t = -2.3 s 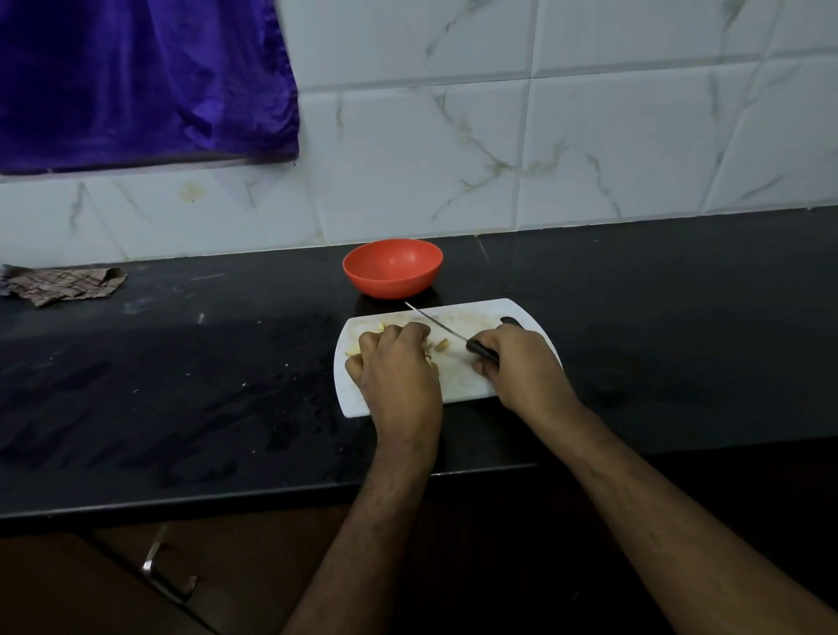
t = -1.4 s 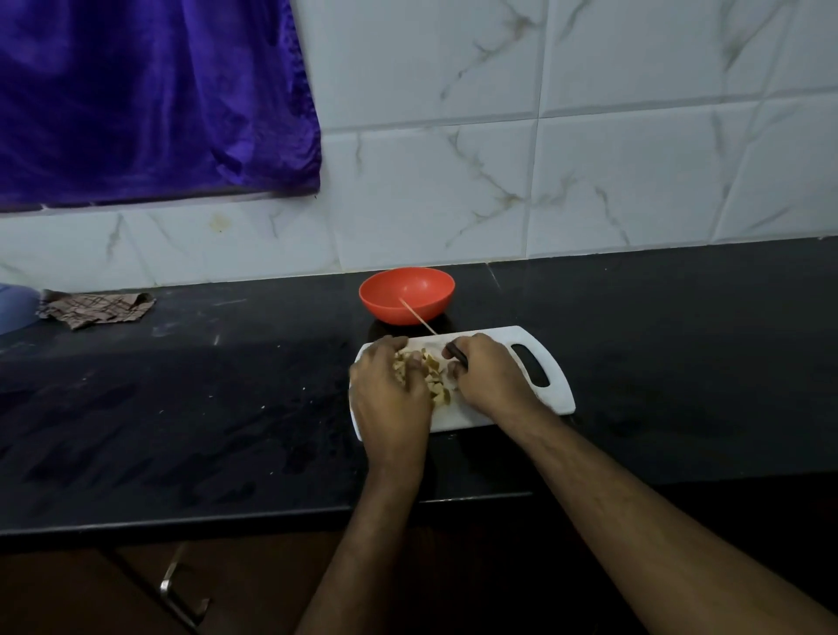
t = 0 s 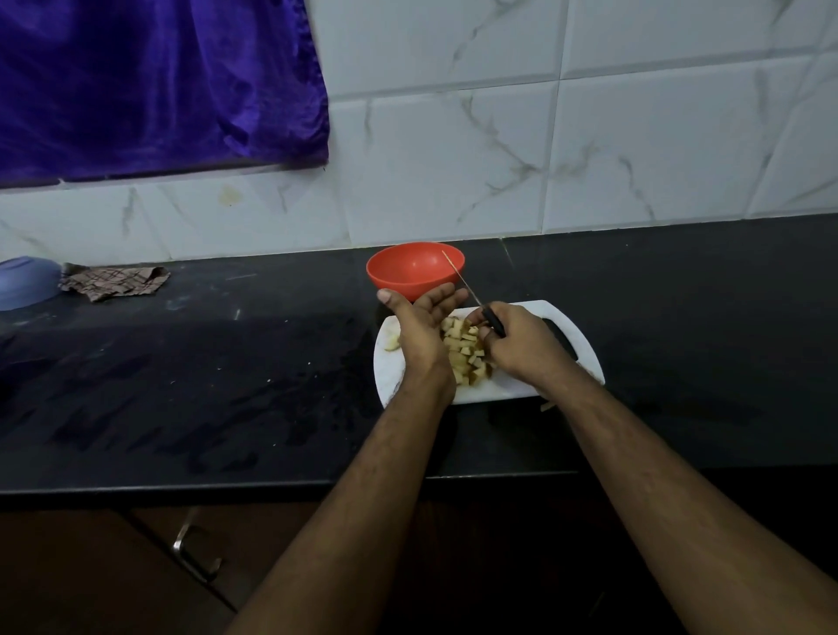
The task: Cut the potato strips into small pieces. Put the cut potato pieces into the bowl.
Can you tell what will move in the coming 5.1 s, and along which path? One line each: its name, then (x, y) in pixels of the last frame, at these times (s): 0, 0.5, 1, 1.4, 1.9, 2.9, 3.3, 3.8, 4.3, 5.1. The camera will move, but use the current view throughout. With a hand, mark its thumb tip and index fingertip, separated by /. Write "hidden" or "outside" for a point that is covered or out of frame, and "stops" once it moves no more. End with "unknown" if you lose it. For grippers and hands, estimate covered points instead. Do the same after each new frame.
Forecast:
black-handled knife: (479, 302) (518, 296) (531, 323) (538, 377) (514, 336) (540, 327) (532, 336) (547, 349) stops
chopped potato pieces: (461, 350) (492, 349) (495, 355) (495, 355) (495, 355) (501, 351) (493, 335) (449, 298) (465, 299) (450, 290)
left hand: (383, 290)/(456, 292) (410, 270)/(480, 288) (471, 297)/(487, 321) (489, 349)/(495, 351) (469, 347)/(466, 337) (500, 347)/(488, 328) (495, 356)/(487, 327) (429, 321)/(426, 310) (441, 281)/(439, 296) (437, 278)/(437, 295)
right hand: (485, 327)/(471, 321) (529, 324)/(509, 312) (524, 354)/(525, 353) (547, 409)/(542, 397) (520, 351)/(528, 352) (540, 330)/(553, 325) (520, 325)/(519, 318) (458, 341)/(480, 309) (469, 338)/(456, 313) (464, 326)/(465, 311)

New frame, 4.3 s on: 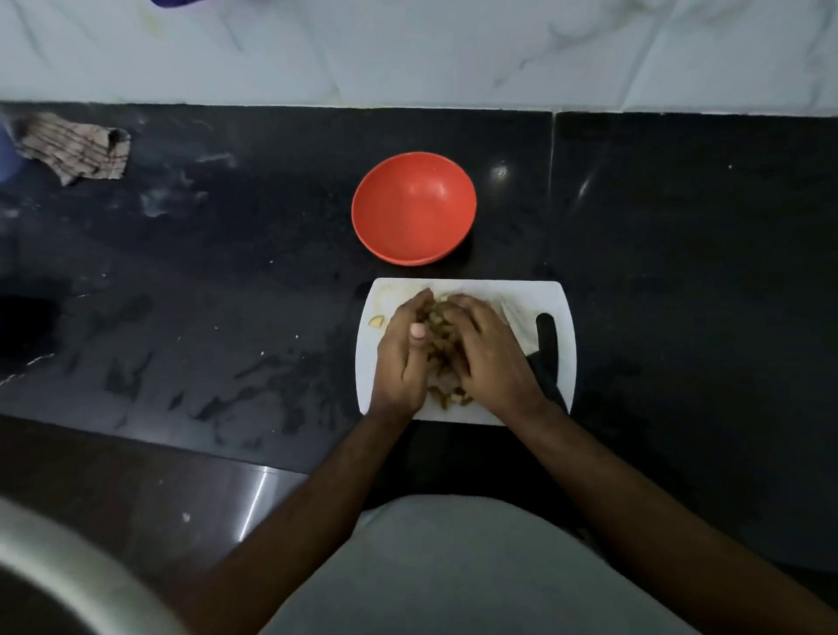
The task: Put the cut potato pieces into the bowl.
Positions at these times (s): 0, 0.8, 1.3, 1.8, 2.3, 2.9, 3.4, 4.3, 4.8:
chopped potato pieces: (443, 348) (439, 332) (446, 338) (443, 357) (452, 362) (459, 327) (435, 282) (418, 216) (414, 222)
left hand: (421, 316)/(426, 296) (417, 309)/(427, 286) (440, 295)/(446, 272) (421, 321)/(424, 293) (441, 319)/(447, 315) (411, 297)/(447, 290) (393, 243)/(432, 241) (339, 153)/(407, 160) (330, 152)/(396, 156)
right hand: (452, 347)/(445, 308) (445, 346)/(456, 308) (449, 318)/(462, 287) (456, 344)/(463, 305) (437, 343)/(438, 332) (439, 299)/(434, 289) (424, 242)/(417, 235) (429, 161)/(421, 163) (413, 126)/(409, 164)

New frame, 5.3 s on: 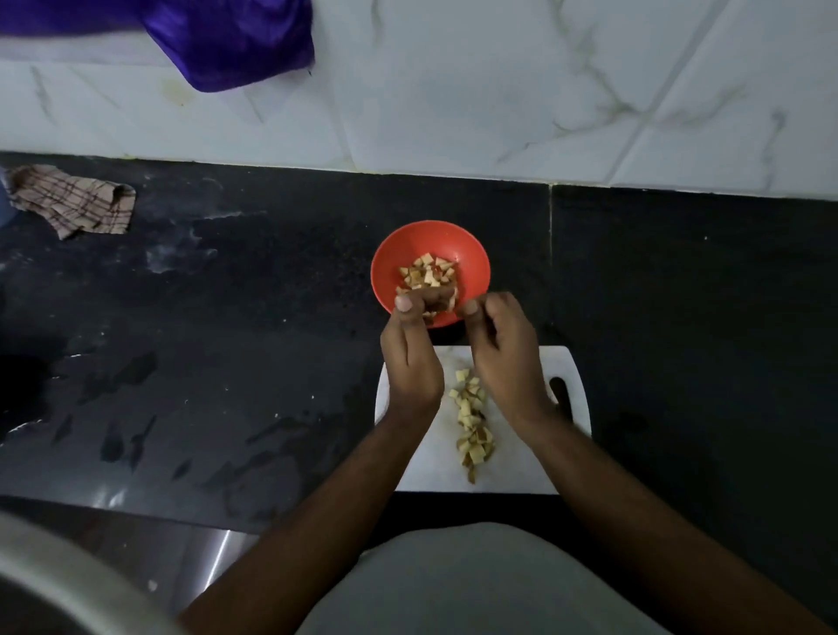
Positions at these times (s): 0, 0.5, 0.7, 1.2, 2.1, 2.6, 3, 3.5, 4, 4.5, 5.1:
chopped potato pieces: (428, 279) (428, 279) (428, 279) (428, 279) (428, 279) (465, 401) (460, 342) (424, 280) (431, 283) stops
left hand: (400, 298)/(447, 297) (435, 387)/(454, 371) (429, 389)/(449, 373) (397, 374)/(424, 363) (391, 385)/(412, 363) (435, 377)/(459, 360) (396, 321)/(446, 300) (358, 246)/(405, 246) (375, 251)/(410, 245) (452, 343)/(460, 335) (457, 412)/(461, 411)
right hand: (469, 304)/(465, 316) (442, 456)/(471, 397) (473, 444)/(508, 393) (441, 413)/(461, 363) (434, 420)/(449, 410) (448, 396)/(453, 394) (436, 337)/(443, 339) (418, 247)/(428, 245) (450, 243)/(440, 230) (488, 346)/(485, 334) (477, 435)/(474, 412)

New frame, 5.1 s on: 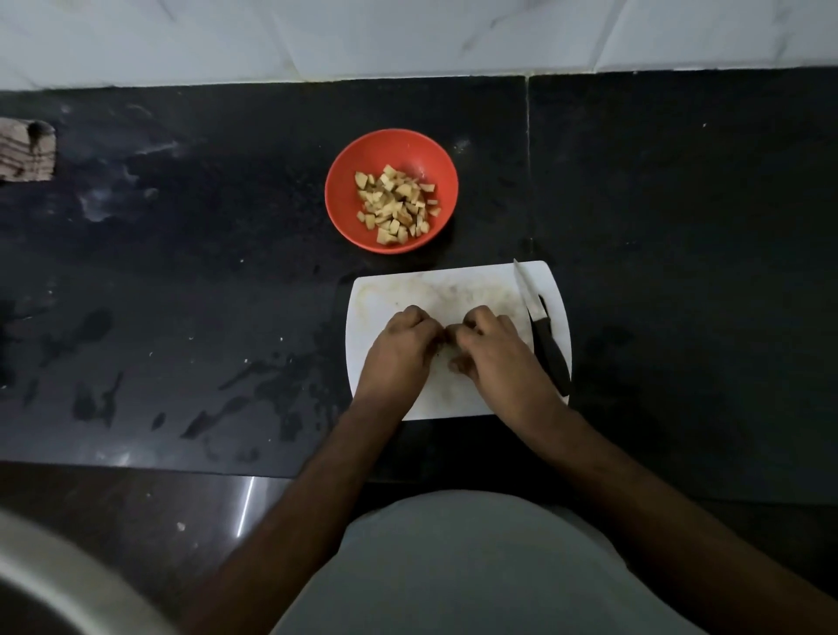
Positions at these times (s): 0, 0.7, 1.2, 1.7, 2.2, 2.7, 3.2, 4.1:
chopped potato pieces: (395, 206) (395, 206) (395, 206) (395, 206) (395, 206) (396, 200) (412, 212) (412, 212)
left hand: (432, 341)/(437, 340) (446, 343)/(446, 322) (427, 304)/(461, 310) (397, 301)/(422, 314) (409, 303)/(450, 314) (311, 132)/(400, 152) (322, 151)/(331, 156) (399, 314)/(344, 318)
right hand: (454, 362)/(450, 339) (462, 348)/(460, 339) (438, 319)/(425, 311) (464, 360)/(457, 353) (435, 322)/(418, 309) (394, 175)/(383, 172) (438, 177)/(439, 152) (558, 307)/(572, 279)

